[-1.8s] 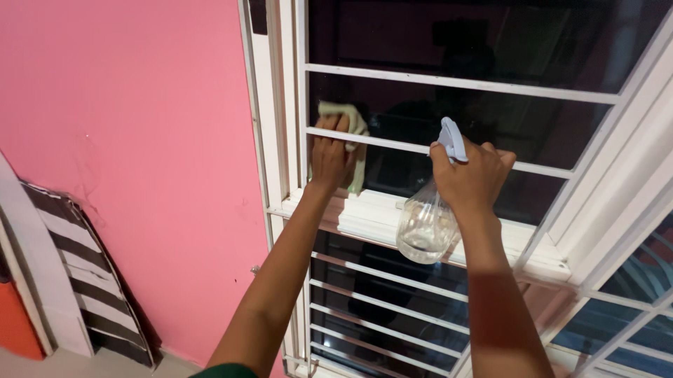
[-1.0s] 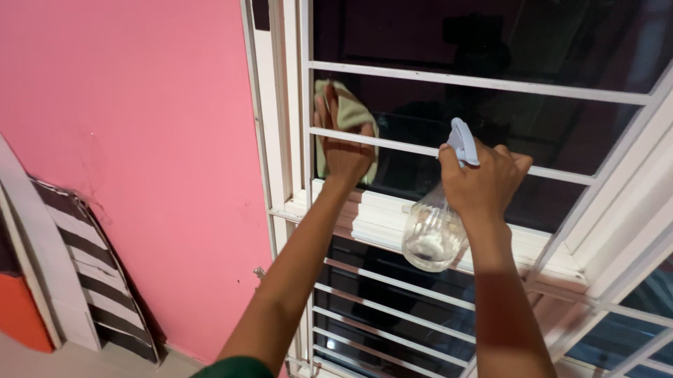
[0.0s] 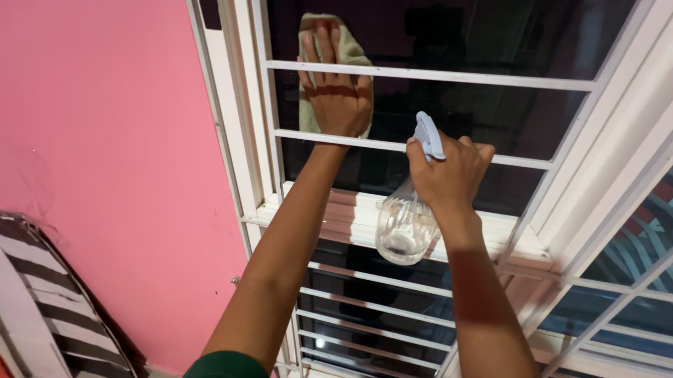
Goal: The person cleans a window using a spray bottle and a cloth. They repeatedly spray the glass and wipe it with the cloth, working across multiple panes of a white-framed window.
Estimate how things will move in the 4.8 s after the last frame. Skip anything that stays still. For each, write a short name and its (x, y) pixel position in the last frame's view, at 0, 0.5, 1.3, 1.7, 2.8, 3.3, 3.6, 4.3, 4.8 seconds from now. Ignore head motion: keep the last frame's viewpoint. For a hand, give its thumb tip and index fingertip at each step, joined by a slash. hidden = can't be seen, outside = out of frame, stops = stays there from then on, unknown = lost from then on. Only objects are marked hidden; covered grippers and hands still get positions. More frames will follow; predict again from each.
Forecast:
light green cloth: (332, 73) (341, 108) (316, 103) (309, 90) (346, 127) (362, 136) (347, 96) (349, 101) (336, 115)
left hand: (365, 70)/(336, 31) (367, 120)/(359, 82) (341, 117)/(329, 82) (342, 84)/(315, 54) (365, 144)/(374, 113) (380, 157)/(395, 128) (375, 101)/(375, 66) (372, 110)/(378, 75) (356, 116)/(363, 87)

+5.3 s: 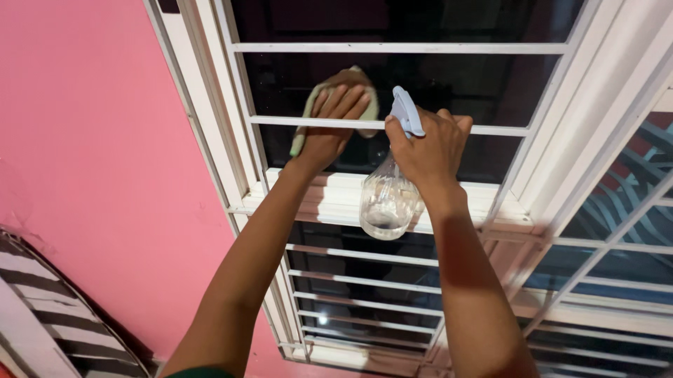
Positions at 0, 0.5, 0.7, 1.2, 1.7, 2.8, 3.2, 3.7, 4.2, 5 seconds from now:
light green cloth: (339, 107) (297, 113) (282, 126) (318, 142) (306, 134) (343, 128) (364, 148) (318, 97) (296, 106) (306, 110)
clear spray bottle with blue trigger: (393, 173) (395, 177) (396, 176) (392, 179) (394, 172) (401, 175) (400, 176) (399, 176) (395, 174) (375, 172)
left hand: (351, 120)/(367, 98) (318, 121)/(311, 91) (314, 128)/(307, 114) (331, 159)/(344, 130) (329, 151)/(334, 120) (344, 146)/(374, 131) (368, 163)/(399, 155) (346, 115)/(352, 84) (324, 115)/(305, 80) (339, 120)/(325, 86)
right hand: (391, 119)/(396, 119) (391, 129)/(401, 127) (395, 128)/(403, 129) (394, 131)/(404, 137) (399, 129)/(408, 143) (412, 129)/(419, 138) (412, 130)/(418, 140) (411, 130)/(417, 140) (406, 125)/(414, 138) (365, 125)/(381, 134)

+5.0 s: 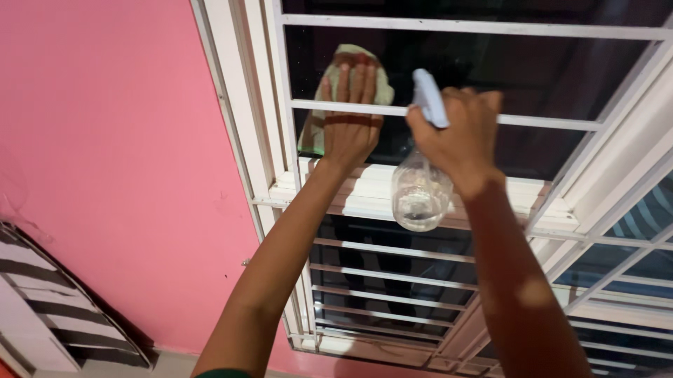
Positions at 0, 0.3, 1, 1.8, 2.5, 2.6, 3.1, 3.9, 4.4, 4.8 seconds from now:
light green cloth: (347, 92) (329, 104) (327, 110) (330, 66) (350, 92) (336, 107) (362, 89) (345, 101) (381, 103) (368, 75)
clear spray bottle with blue trigger: (424, 162) (402, 152) (409, 155) (407, 153) (409, 153) (408, 152) (409, 152) (426, 152) (435, 158) (433, 159)
left hand: (381, 103)/(371, 66) (365, 109)/(339, 73) (346, 101)/(329, 69) (353, 68)/(342, 30) (367, 100)/(363, 65) (358, 107)/(351, 74) (380, 98)/(383, 62) (364, 105)/(365, 70) (397, 112)/(408, 80) (392, 78)/(392, 39)
right hand: (417, 109)/(431, 120) (404, 102)/(416, 121) (407, 105)/(419, 122) (408, 105)/(419, 123) (409, 104)/(420, 122) (410, 104)/(420, 122) (408, 104)/(418, 121) (439, 106)/(449, 115) (450, 109)/(454, 122) (448, 109)/(458, 124)

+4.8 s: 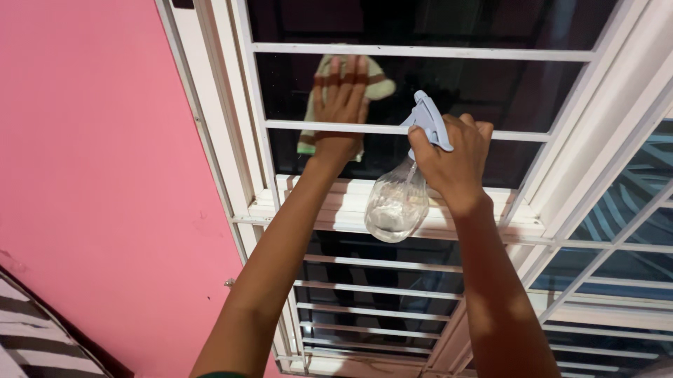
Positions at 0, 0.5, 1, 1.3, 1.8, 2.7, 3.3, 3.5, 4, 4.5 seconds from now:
light green cloth: (342, 100) (329, 113) (342, 127) (362, 103) (361, 91) (363, 129) (334, 139) (311, 100) (310, 124) (318, 149)
left hand: (364, 102)/(362, 67) (348, 117)/(345, 85) (358, 132)/(364, 102) (377, 112)/(382, 79) (377, 100)/(383, 62) (375, 135)/(399, 113) (339, 146)/(352, 117) (320, 100)/(315, 69) (317, 122)/(307, 90) (336, 145)/(327, 125)

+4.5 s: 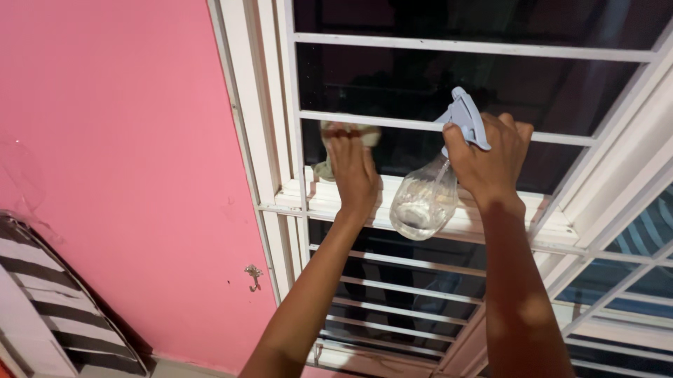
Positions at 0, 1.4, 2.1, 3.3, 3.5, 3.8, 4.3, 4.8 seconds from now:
light green cloth: (345, 145) (375, 151) (361, 96) (343, 85) (330, 110) (336, 104) (339, 116) (356, 120)
left hand: (363, 142)/(355, 122) (376, 169)/(403, 146) (370, 103)/(377, 73) (356, 78)/(348, 46) (350, 101)/(330, 72) (358, 97)/(338, 65) (369, 113)/(352, 78) (383, 127)/(386, 96)

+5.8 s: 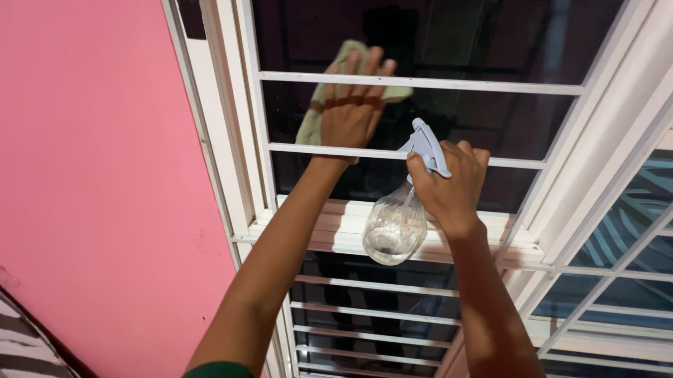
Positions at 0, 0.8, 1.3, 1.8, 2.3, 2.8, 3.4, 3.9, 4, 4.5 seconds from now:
light green cloth: (345, 99) (333, 95) (330, 155) (323, 164) (308, 163) (305, 179) (311, 179) (310, 197) (312, 202) (313, 204)
clear spray bottle with blue trigger: (404, 201) (403, 201) (401, 198) (398, 198) (398, 199) (400, 194) (400, 195) (406, 186) (411, 199) (402, 271)
left hand: (383, 105)/(389, 69) (364, 89)/(359, 56) (345, 163)/(353, 139) (341, 168)/(340, 141) (326, 173)/(323, 144) (317, 184)/(305, 161) (322, 177)/(313, 154) (322, 207)/(316, 189) (322, 209)/(318, 199) (326, 210)/(321, 200)
right hand: (415, 157)/(424, 169) (412, 156)/(423, 169) (409, 157)/(421, 167) (408, 156)/(419, 168) (409, 158)/(421, 170) (412, 154)/(422, 167) (413, 153)/(424, 169) (414, 145)/(418, 149) (418, 157)/(422, 155) (402, 229)/(405, 227)

